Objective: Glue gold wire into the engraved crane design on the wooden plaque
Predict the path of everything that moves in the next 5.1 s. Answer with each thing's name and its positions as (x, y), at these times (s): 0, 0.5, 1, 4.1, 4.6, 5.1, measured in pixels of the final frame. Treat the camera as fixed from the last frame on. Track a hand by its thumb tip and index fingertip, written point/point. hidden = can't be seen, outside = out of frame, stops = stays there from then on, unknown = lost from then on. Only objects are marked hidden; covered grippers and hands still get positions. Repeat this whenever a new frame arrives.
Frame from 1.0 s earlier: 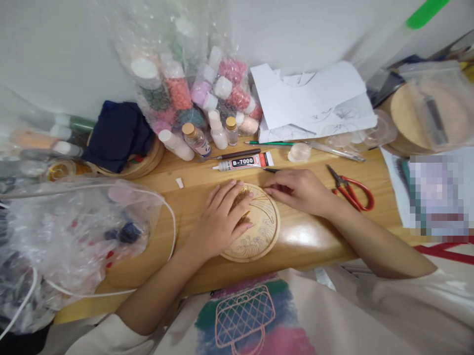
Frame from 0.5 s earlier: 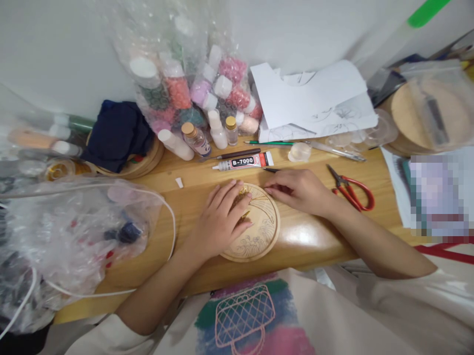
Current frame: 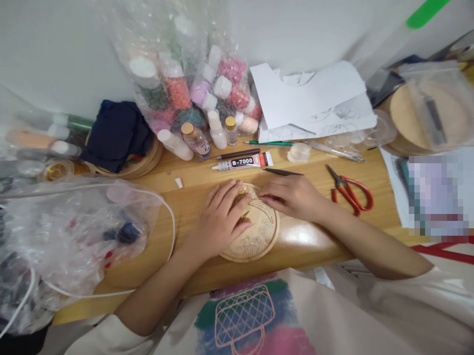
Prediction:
left hand: (249, 220)/(250, 198) (249, 219)/(249, 199) (249, 219)/(250, 198) (249, 210)/(250, 192) stops

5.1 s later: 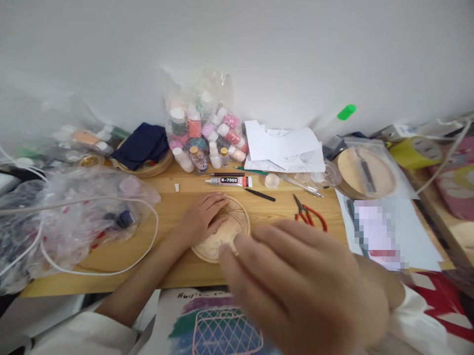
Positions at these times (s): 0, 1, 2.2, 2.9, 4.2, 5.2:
black tweezers: (261, 194) (261, 194) (258, 194) (256, 205) (258, 198) (256, 203)

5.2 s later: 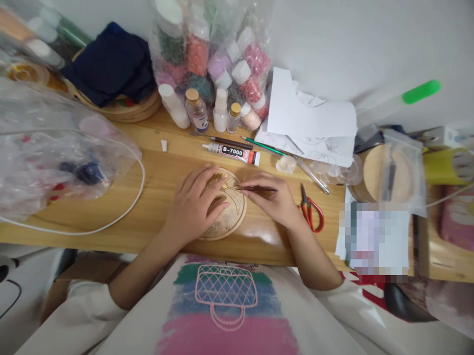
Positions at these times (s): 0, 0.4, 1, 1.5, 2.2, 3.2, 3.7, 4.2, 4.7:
black tweezers: (259, 187) (258, 187) (259, 186) (259, 185) (258, 187) (265, 188) (291, 185) (300, 248) (297, 238)
round engraved wooden plaque: (216, 204) (215, 203) (215, 203) (215, 203) (216, 203) (214, 204) (211, 209) (205, 211) (205, 211)
left hand: (225, 199)/(228, 181) (227, 203)/(230, 189) (226, 202)/(229, 190) (225, 201)/(229, 188) (223, 199)/(228, 187) (229, 186)/(230, 189) (232, 189)/(234, 194) (240, 197)/(241, 197) (233, 192)/(232, 195)
right hand: (242, 192)/(238, 188) (242, 191)/(239, 187) (242, 190)/(239, 186) (242, 189)/(240, 186) (243, 190)/(238, 188) (246, 192)/(241, 189) (266, 187)/(264, 182) (283, 226)/(259, 216) (278, 221)/(257, 219)

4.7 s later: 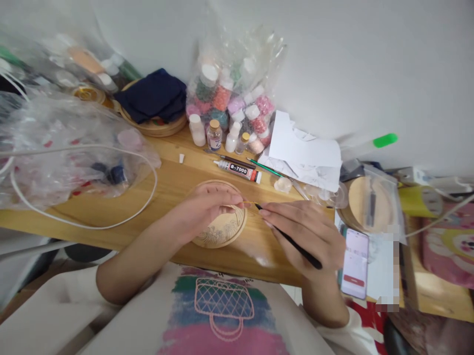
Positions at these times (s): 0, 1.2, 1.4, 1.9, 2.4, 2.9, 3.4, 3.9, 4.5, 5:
black tweezers: (290, 238) (282, 242) (281, 238) (266, 208) (260, 209) (259, 207) (260, 209) (260, 208) (270, 201) (262, 201)
thin gold wire piece: (250, 203) (246, 206) (246, 204) (244, 200) (240, 202) (238, 201) (238, 202) (237, 201) hidden hidden
left hand: (241, 200)/(240, 203) (246, 200)/(243, 205) (244, 199)/(242, 203) (225, 209)/(227, 195) (229, 218)/(233, 197) (230, 218)/(230, 200) (231, 218)/(232, 202) (232, 218)/(233, 202) (227, 215)/(229, 201) (219, 197)/(225, 188)
right hand: (276, 226)/(260, 220) (274, 228)/(252, 221) (271, 226)/(251, 218) (253, 206)/(247, 203) (247, 207)/(242, 205) (247, 206)/(243, 205) (247, 207)/(241, 205) (247, 208)/(241, 204) (257, 200)/(253, 197) (253, 202)/(248, 193)

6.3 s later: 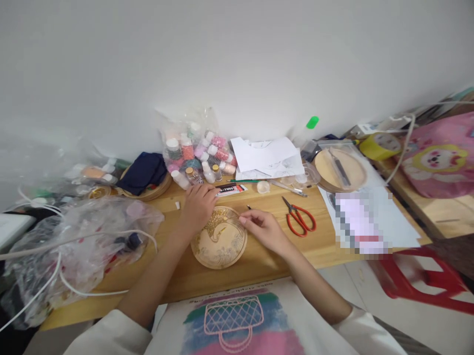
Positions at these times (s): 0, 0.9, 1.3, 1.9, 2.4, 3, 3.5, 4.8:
B-7000 glue tube: (228, 189) (261, 202) (265, 206) (267, 204) (268, 204) (268, 204) (260, 211) (242, 214)
round engraved wooden plaque: (219, 238) (221, 241) (225, 246) (229, 246) stops
left hand: (218, 195)/(221, 192) (204, 221)/(207, 217) (202, 226)/(203, 228) (209, 224)/(210, 225) (225, 218)/(224, 225) (225, 217)/(227, 223) (206, 229)/(208, 235) (211, 230)/(211, 238)
right hand: (240, 218)/(238, 221) (267, 196)/(259, 198) (272, 200)/(262, 200) (271, 199)/(264, 201) (273, 199)/(266, 200) (274, 199)/(267, 200) (259, 207)/(258, 206) (237, 214)/(235, 215)

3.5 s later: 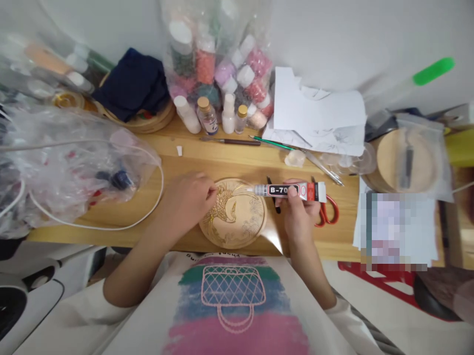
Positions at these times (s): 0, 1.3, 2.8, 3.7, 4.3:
B-7000 glue tube: (287, 190) (259, 187) (272, 182) stops
left hand: (211, 190)/(211, 197) (216, 193)/(214, 200) (217, 193)/(216, 201) (218, 194)/(217, 201) (221, 194)/(220, 201)
right hand: (289, 186)/(286, 184) (256, 187)/(252, 186) (265, 180)/(264, 179) (264, 185)/(262, 182) (265, 185)/(262, 182)

